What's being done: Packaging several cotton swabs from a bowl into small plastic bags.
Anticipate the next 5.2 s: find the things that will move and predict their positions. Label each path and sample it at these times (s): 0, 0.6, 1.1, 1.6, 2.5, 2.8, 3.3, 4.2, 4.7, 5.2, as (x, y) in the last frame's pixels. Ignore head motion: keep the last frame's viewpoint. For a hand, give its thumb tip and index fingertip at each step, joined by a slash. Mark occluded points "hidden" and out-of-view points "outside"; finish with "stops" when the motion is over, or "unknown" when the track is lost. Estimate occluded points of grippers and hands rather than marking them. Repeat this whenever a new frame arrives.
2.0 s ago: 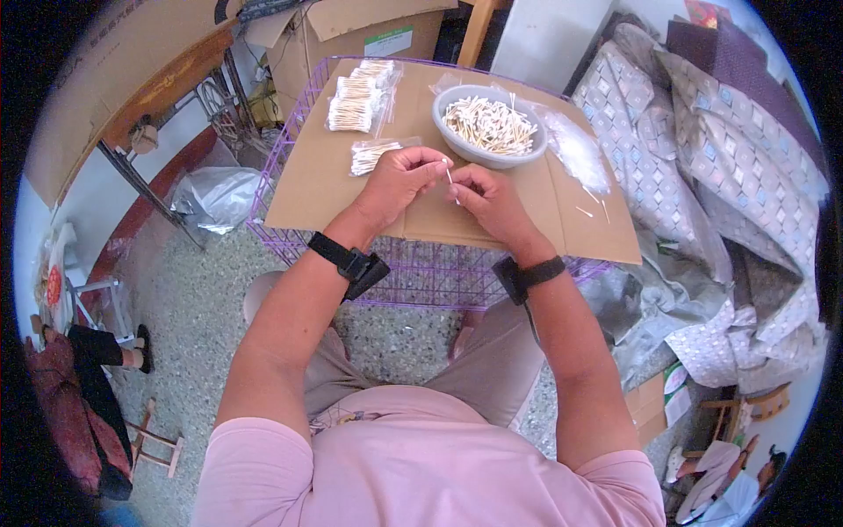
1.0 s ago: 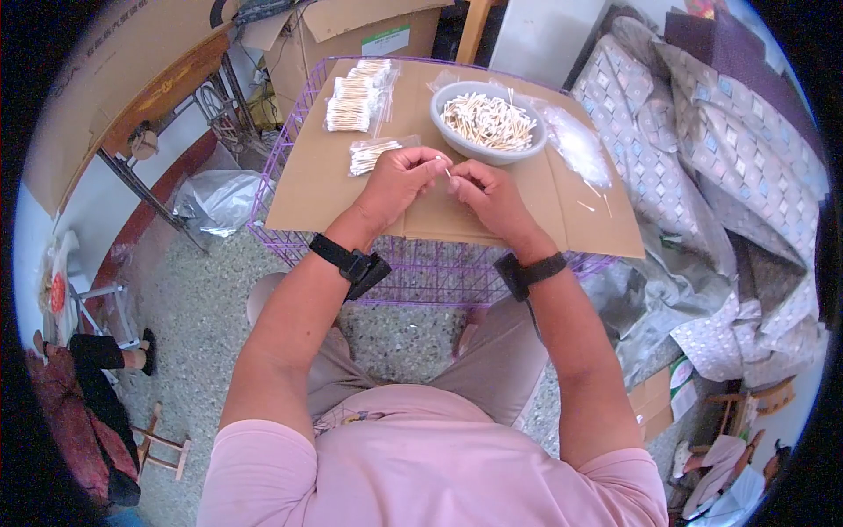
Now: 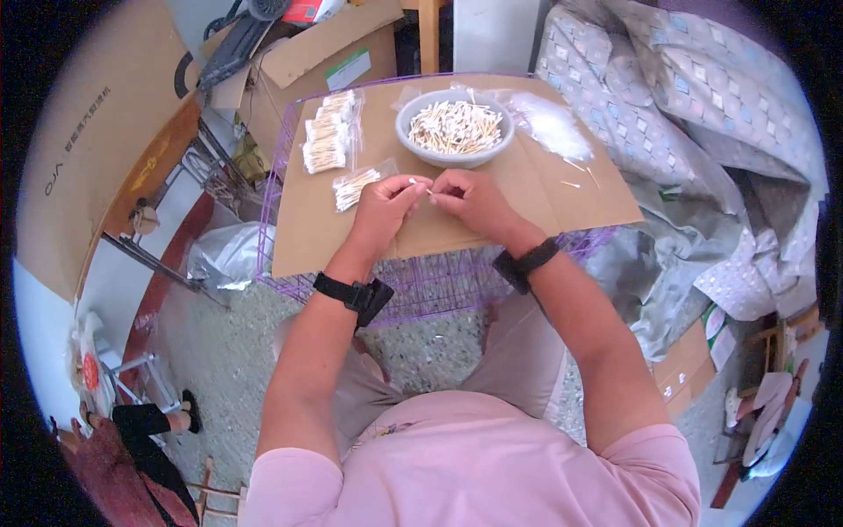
wooden cotton swab: (427, 191) (409, 190) (407, 193) (408, 192) (395, 185) (403, 186) (407, 189) (386, 184) stops
wooden cotton swab: hidden hidden hidden (448, 110) (450, 177) (445, 180) (444, 172) (419, 188) stops
left hand: (423, 186)/(431, 186) (402, 175)/(413, 183) (404, 178)/(414, 185) (403, 177)/(413, 182) (398, 176)/(407, 181) (419, 183)/(421, 182) (429, 191)/(430, 195) (403, 180)/(413, 177) stops
right hand: (435, 197)/(438, 194) (460, 132)/(458, 129) (430, 144)/(424, 143) (444, 119)/(440, 116) (463, 162)/(458, 168) (462, 165)/(455, 170) (445, 175)/(439, 178) (427, 199)/(428, 203) stops

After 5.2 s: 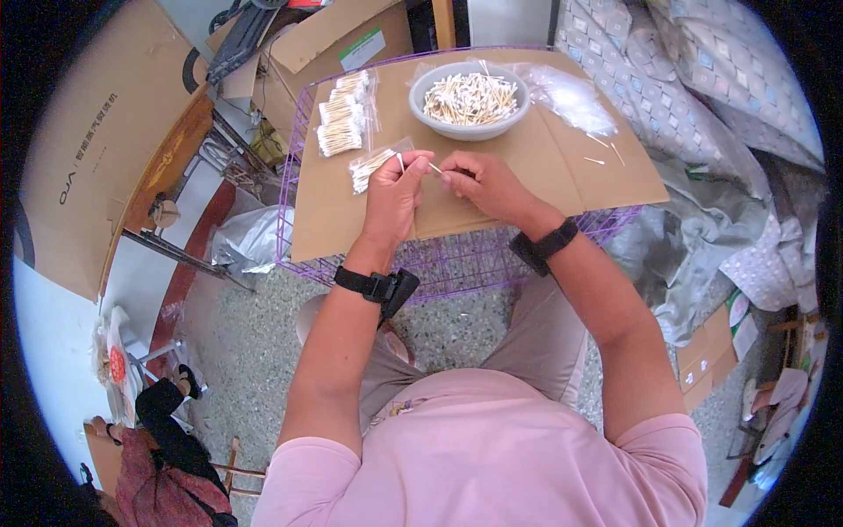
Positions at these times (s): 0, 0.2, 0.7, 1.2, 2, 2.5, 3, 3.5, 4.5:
wooden cotton swab: (436, 169) (435, 169) (441, 169) (458, 160) (456, 159) (447, 172) (442, 175) (440, 177) (413, 169)
left hand: (420, 160)/(428, 156) (422, 161)/(429, 156) (424, 161)/(431, 158) (435, 164)/(441, 162) (432, 162)/(437, 161) (433, 162)/(440, 160) (436, 164)/(441, 161) (432, 167)/(438, 165) (400, 153)/(417, 159)
right hand: (445, 178)/(446, 179) (446, 178)/(450, 179) (448, 177)/(456, 174) (457, 165)/(462, 162) (454, 162)/(454, 169) (446, 176)/(451, 182) (445, 183)/(454, 182) (443, 187)/(453, 184) (479, 156)/(479, 159)

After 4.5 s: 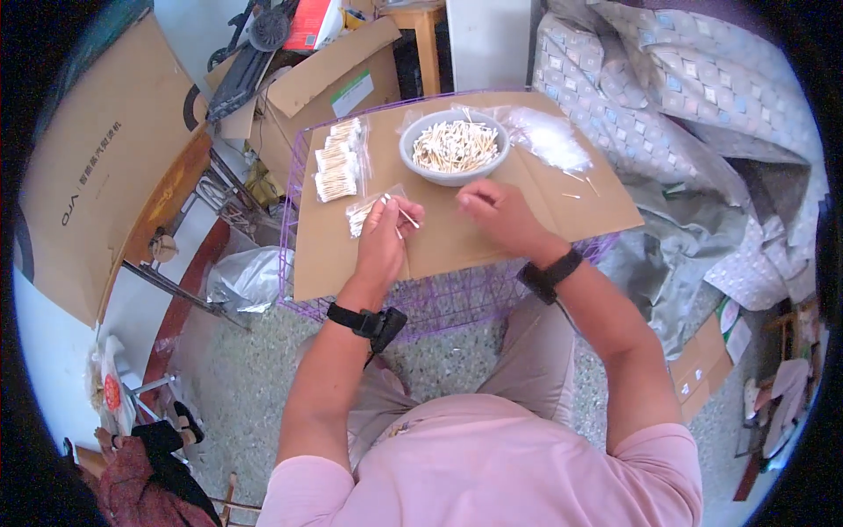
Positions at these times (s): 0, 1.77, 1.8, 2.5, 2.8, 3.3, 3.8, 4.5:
wooden cotton swab: hidden (446, 130) (450, 130) (443, 206) (439, 219) (441, 216) (441, 218) (456, 212)
left hand: (392, 199)/(408, 204) (414, 211)/(428, 216) (415, 211)/(428, 215) (421, 216)/(423, 218) (422, 218)/(423, 216) (427, 215)/(427, 212) (429, 217)/(429, 215) (439, 222)/(438, 222)
right hand: (465, 200)/(464, 202) (444, 139)/(441, 136) (446, 138)/(443, 134) (461, 202)/(461, 202) (453, 221)/(453, 218) (452, 221)/(456, 217) stops

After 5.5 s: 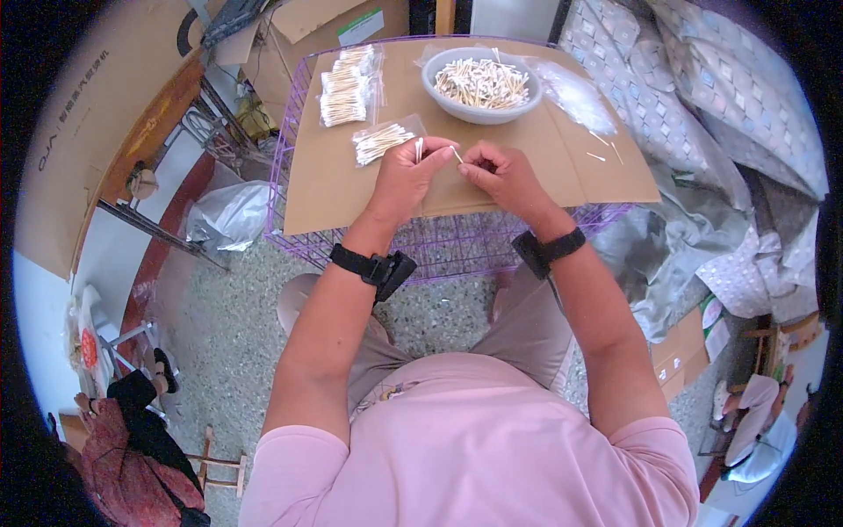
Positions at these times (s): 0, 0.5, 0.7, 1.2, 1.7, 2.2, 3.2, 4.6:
wooden cotton swab: (458, 157) (454, 158) (455, 158) (449, 153) (451, 155) (437, 154) hidden hidden
small bunch of cotton swabs: (419, 150) (414, 149) (419, 150) (411, 147) (428, 146) (418, 143) hidden (396, 157)
left hand: (450, 150)/(455, 148) (445, 150)/(449, 149) (447, 152)/(452, 150) (439, 142)/(447, 143) (444, 143)/(459, 148) (430, 135)/(450, 147) (462, 300)/(466, 306) (415, 152)/(428, 162)
right hand: (463, 170)/(469, 169) (463, 168)/(463, 167) (461, 171)/(465, 167) (463, 172)/(466, 166) (461, 173)/(465, 168) (461, 169)/(461, 167) (450, 313)/(432, 276) (540, 104)/(537, 99)

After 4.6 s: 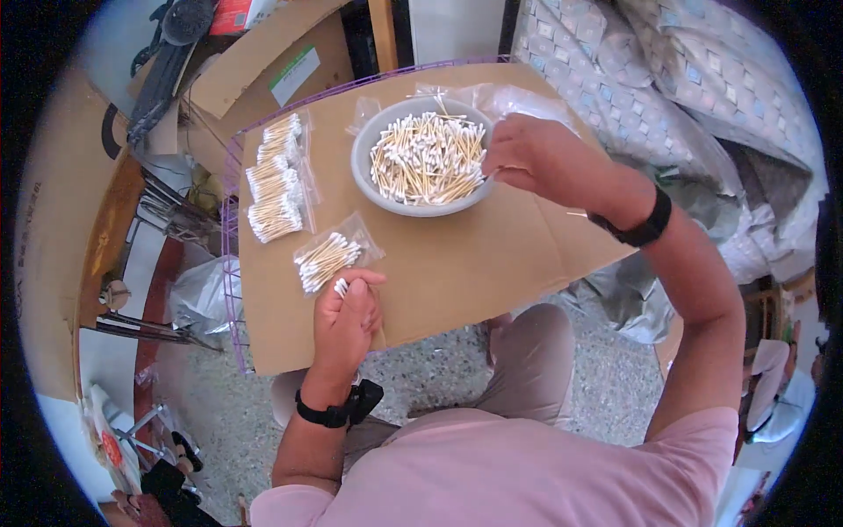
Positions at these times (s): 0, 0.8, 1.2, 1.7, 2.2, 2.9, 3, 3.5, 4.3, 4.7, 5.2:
wooden cotton swab: hidden hidden hidden (424, 150) (427, 263) (394, 270) (397, 270) (398, 269) (417, 267) (394, 279) (387, 278)
small bunch of cotton swabs: (342, 289) (343, 294) (343, 294) (347, 288) (360, 280) (340, 279) (345, 278) (344, 280) (361, 279) (342, 286) (331, 285)
left hand: (361, 280)/(379, 283) (360, 286)/(381, 287) (361, 286)/(381, 285) (365, 279)/(383, 280) (394, 275)/(397, 272) (374, 273)/(376, 267) (380, 274)/(382, 267) (378, 274)/(380, 267) (402, 275)/(402, 272) (378, 275)/(384, 271) (364, 272)/(370, 265)
right hand: (502, 176)/(499, 170) (455, 174)/(462, 169) (424, 181)/(422, 181) (427, 167)/(424, 161) (421, 271)/(425, 263) (412, 275)/(412, 268) (412, 277)/(417, 270) (416, 272)/(421, 266) (416, 274)/(420, 274) (405, 293)/(409, 289) (405, 292)/(405, 282)

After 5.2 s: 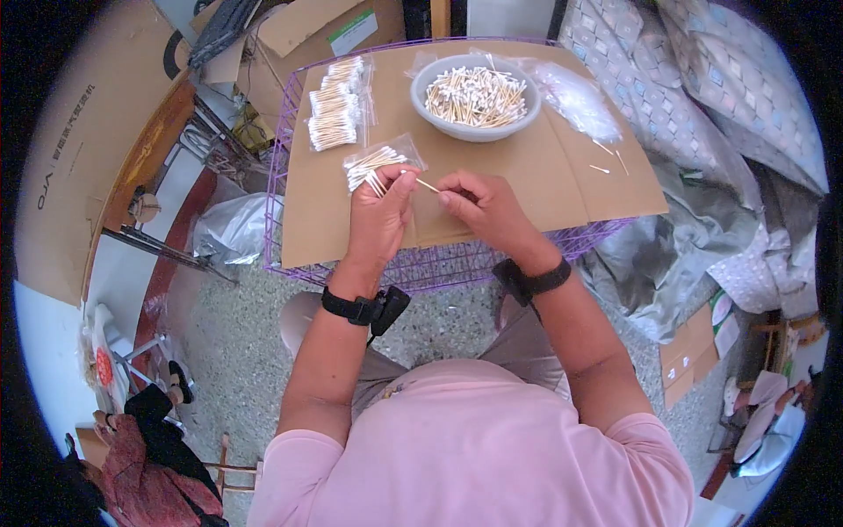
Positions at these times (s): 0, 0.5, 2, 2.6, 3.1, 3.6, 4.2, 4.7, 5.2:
small bunch of cotton swabs: (377, 184) (385, 188) (395, 193) (386, 184) (385, 177) (404, 178) (386, 186) stops
left hand: (409, 176)/(415, 173) (420, 181)/(424, 180) (426, 184)/(437, 183) (403, 169)/(425, 180) (401, 168)/(419, 171) (422, 174)/(437, 173) (408, 176)/(425, 179) stops
right hand: (443, 200)/(443, 194) (445, 198)/(447, 192) (444, 199)/(447, 198) (451, 187)/(451, 184) (454, 181)/(453, 182) (415, 192)/(400, 158) (495, 99)/(485, 82) (503, 71)/(500, 69) (498, 72)/(502, 78)

